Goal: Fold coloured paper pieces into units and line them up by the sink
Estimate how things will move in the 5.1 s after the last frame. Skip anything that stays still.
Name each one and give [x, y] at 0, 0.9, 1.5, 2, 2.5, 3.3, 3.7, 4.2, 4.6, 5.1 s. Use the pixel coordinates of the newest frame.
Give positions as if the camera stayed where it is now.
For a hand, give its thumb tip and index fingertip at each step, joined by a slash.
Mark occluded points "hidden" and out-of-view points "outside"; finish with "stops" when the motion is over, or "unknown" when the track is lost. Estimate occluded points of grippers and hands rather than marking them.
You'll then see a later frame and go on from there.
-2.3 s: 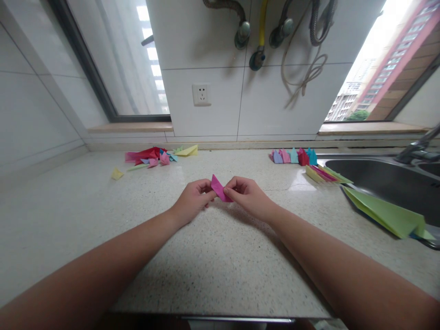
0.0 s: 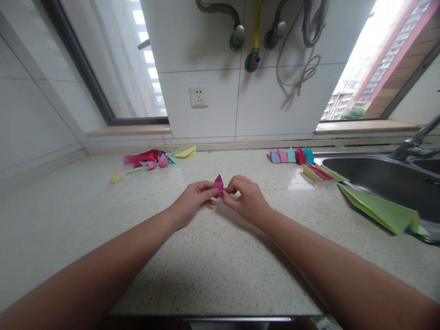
magenta folded paper boat: [219, 186] [215, 183] [211, 179] [212, 180] [213, 179] [216, 182] [216, 182] [221, 180] [287, 159] [309, 173]
left hand: [219, 190]/[222, 191] [216, 187]/[218, 186] [210, 182]/[211, 180] [208, 181]/[208, 175] [207, 179]/[208, 179] [203, 176]/[207, 187] [207, 179]/[206, 188] [209, 180]/[210, 181] [212, 186]/[214, 192] [215, 189]/[216, 196]
right hand: [225, 193]/[231, 198] [221, 191]/[223, 190] [228, 190]/[228, 190] [230, 187]/[230, 188] [229, 183]/[230, 185] [231, 180]/[234, 183] [231, 183]/[234, 184] [239, 184]/[241, 185] [301, 169]/[302, 171] [315, 179]/[316, 182]

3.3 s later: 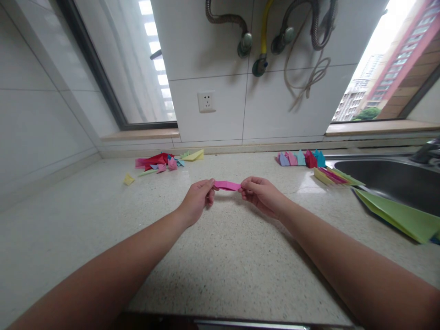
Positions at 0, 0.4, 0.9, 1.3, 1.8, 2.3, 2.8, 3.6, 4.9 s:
magenta folded paper boat: [227, 185] [227, 186] [231, 184] [297, 163] [320, 177] stops
left hand: [214, 179]/[216, 190] [217, 182]/[216, 191] [219, 184]/[219, 185] [222, 190]/[224, 195] [225, 192]/[226, 200] [225, 193]/[225, 201] [226, 193]/[226, 202] [225, 192]/[226, 200] [201, 179]/[203, 174]
right hand: [240, 184]/[244, 187] [241, 187]/[243, 188] [249, 188]/[250, 188] [312, 173]/[313, 175] [328, 183]/[329, 186] [327, 183]/[328, 185] [326, 182]/[329, 184] [252, 189]/[250, 189] [224, 191]/[228, 195]

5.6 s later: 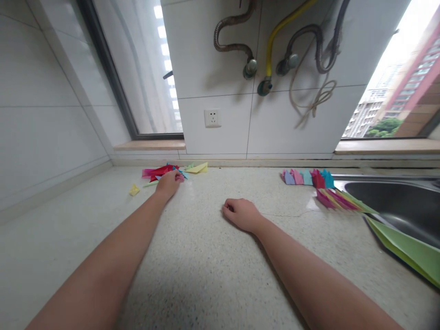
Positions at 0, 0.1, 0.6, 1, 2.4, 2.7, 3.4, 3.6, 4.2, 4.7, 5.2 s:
light pink paper crane: [179, 176] [184, 179] [225, 209] [227, 207] [222, 209] [222, 208] [224, 212] [225, 214] [224, 211] stops
right hand: [224, 208]/[227, 213] [224, 208]/[227, 213] [241, 194]/[238, 197] [232, 201]/[231, 205] [226, 212]/[228, 213] [224, 213]/[225, 212] [226, 204]/[228, 213] [225, 203]/[227, 213] [225, 199]/[227, 212] [224, 199]/[223, 211] [224, 202]/[227, 210]

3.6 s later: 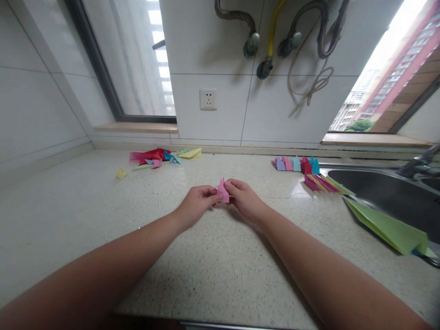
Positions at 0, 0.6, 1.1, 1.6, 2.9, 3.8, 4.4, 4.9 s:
left hand: [224, 197]/[223, 200] [224, 195]/[219, 200] [226, 196]/[225, 199] [223, 193]/[222, 195] [221, 192]/[219, 192] [218, 191]/[218, 194] [217, 192]/[218, 191] [222, 197]/[223, 196]
right hand: [223, 183]/[225, 193] [223, 179]/[224, 193] [222, 178]/[221, 190] [223, 181]/[225, 190] [222, 189]/[224, 191] [221, 195]/[226, 195] [222, 193]/[222, 188] [225, 194]/[225, 197]

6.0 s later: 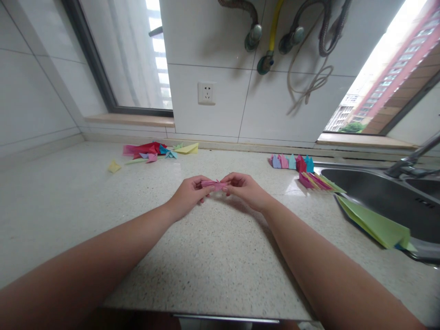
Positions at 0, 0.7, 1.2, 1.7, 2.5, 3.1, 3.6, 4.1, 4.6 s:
right hand: [222, 189]/[221, 185] [225, 180]/[224, 175] [221, 183]/[220, 186] [219, 185]/[220, 190] [218, 190]/[217, 193] [218, 186]/[219, 191] [219, 189]/[220, 192] [219, 184]/[222, 188] [222, 181]/[223, 186]

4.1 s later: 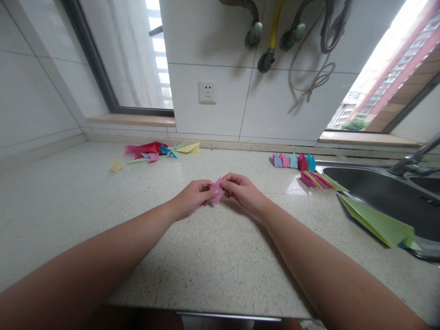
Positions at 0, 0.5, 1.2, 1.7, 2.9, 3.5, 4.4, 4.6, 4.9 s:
left hand: [220, 192]/[221, 193] [219, 191]/[219, 191] [218, 187]/[217, 185] stops

